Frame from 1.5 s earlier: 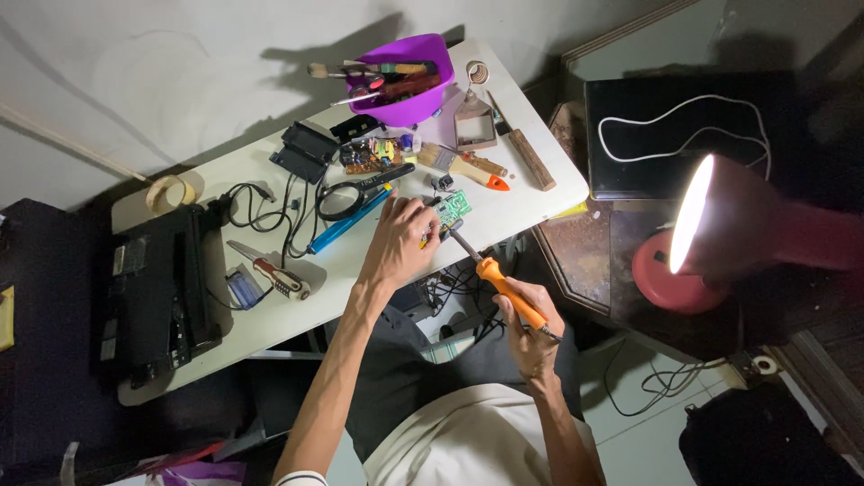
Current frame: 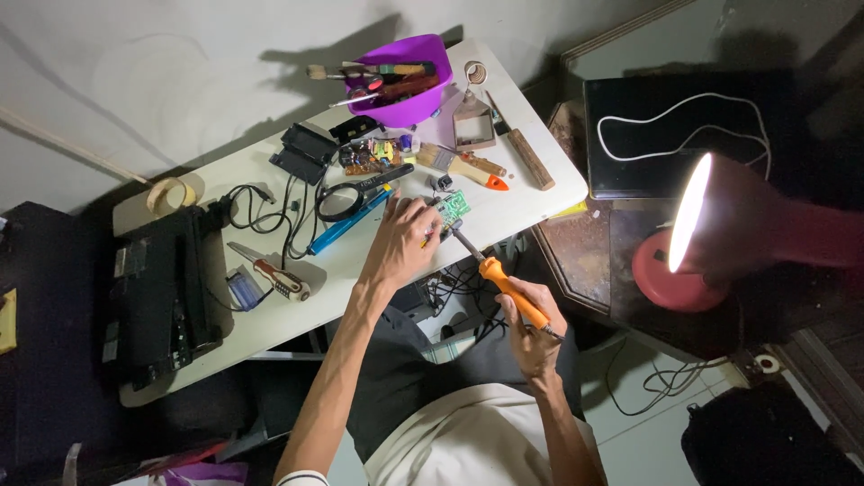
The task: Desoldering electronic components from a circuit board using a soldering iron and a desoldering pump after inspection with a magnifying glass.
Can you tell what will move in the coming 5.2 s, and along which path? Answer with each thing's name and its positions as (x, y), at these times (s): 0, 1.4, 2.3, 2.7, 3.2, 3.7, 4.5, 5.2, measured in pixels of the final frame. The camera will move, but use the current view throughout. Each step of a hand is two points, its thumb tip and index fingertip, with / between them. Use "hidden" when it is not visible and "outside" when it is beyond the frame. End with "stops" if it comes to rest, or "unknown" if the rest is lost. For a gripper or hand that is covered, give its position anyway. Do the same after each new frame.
orange-handled soldering iron: (499, 279) (520, 270) (517, 277) (526, 274) (520, 279) (504, 285) stops
small solder wire spool: (427, 238) (449, 282) (450, 305) (406, 255) (408, 238) (412, 229) (412, 229) (419, 230)
left hand: (437, 228)/(437, 226) (470, 287)/(459, 268) (481, 300)/(475, 300) (430, 249)/(428, 248) (426, 232)/(423, 227) (427, 227)/(426, 224) stops
right hand: (505, 294)/(512, 278) (516, 295)/(522, 278) (494, 302)/(515, 291) (538, 294)/(547, 266) (535, 294)/(532, 275) (514, 298)/(512, 285) stops

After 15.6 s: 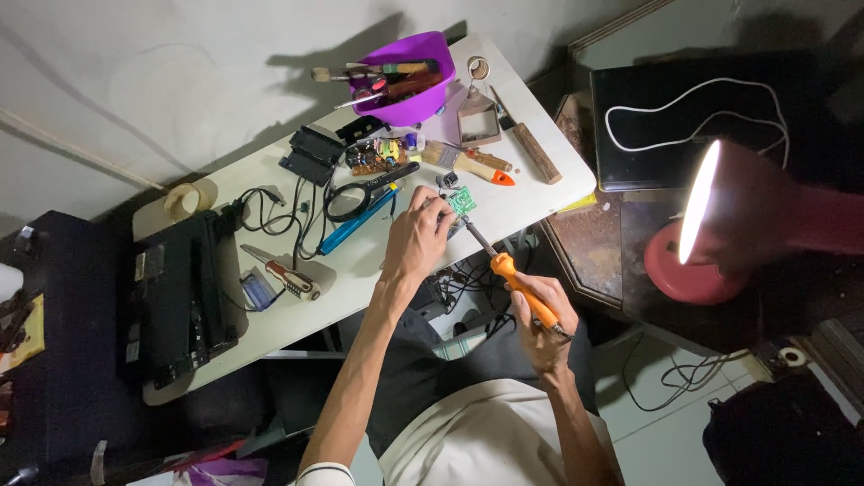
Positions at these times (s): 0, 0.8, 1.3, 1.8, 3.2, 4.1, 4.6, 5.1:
small solder wire spool: (439, 221) (424, 245) (462, 307) (454, 303) (434, 224) stops
left hand: (452, 218)/(449, 218) (452, 236)/(450, 238) (492, 299)/(493, 307) (484, 301)/(481, 306) (443, 220)/(444, 223) stops
right hand: (518, 290)/(519, 275) (533, 294)/(535, 270) (494, 309)/(509, 292) (506, 297)/(516, 282) (523, 285)/(525, 267) stops

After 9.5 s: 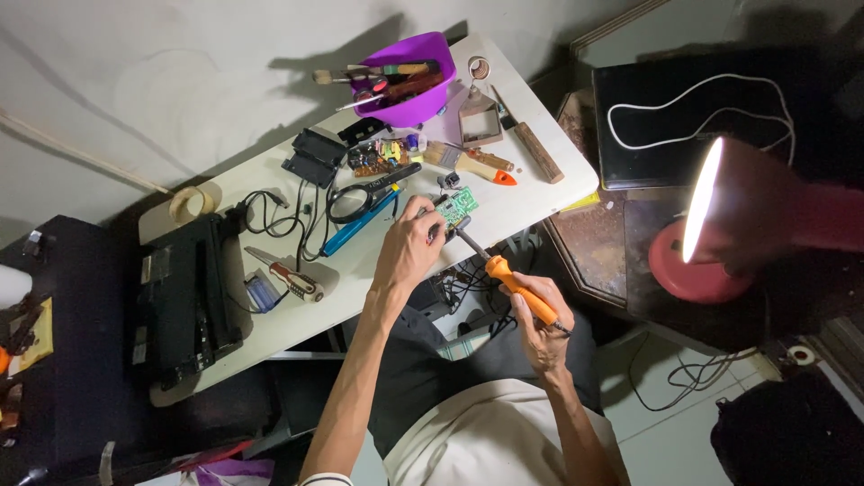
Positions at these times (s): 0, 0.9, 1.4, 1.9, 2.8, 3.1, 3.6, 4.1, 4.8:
orange-handled soldering iron: (505, 275) (507, 275) (506, 276) (504, 275) (511, 274) (513, 270) (514, 263) (530, 273) (522, 291)
small solder wire spool: (433, 232) (430, 233) (431, 233) (431, 231) (354, 263) stops
blue desoldering pump: hidden hidden hidden hidden (364, 215) (366, 211) (357, 201) (335, 192) (347, 172)
left hand: (440, 232)/(442, 230) (439, 230)/(441, 229) (439, 229)/(441, 228) (438, 231)/(441, 228) (366, 235)/(335, 218) (363, 228)/(352, 220) (352, 214)/(348, 207) (332, 188)/(348, 177) (342, 158)/(355, 145)
right hand: (518, 294)/(517, 276) (520, 293)/(518, 276) (518, 293)/(517, 275) (517, 293)/(516, 276) (526, 293)/(523, 275) (529, 289)/(526, 271) (534, 278)/(528, 260) (549, 284)/(549, 269) (536, 303)/(537, 289)

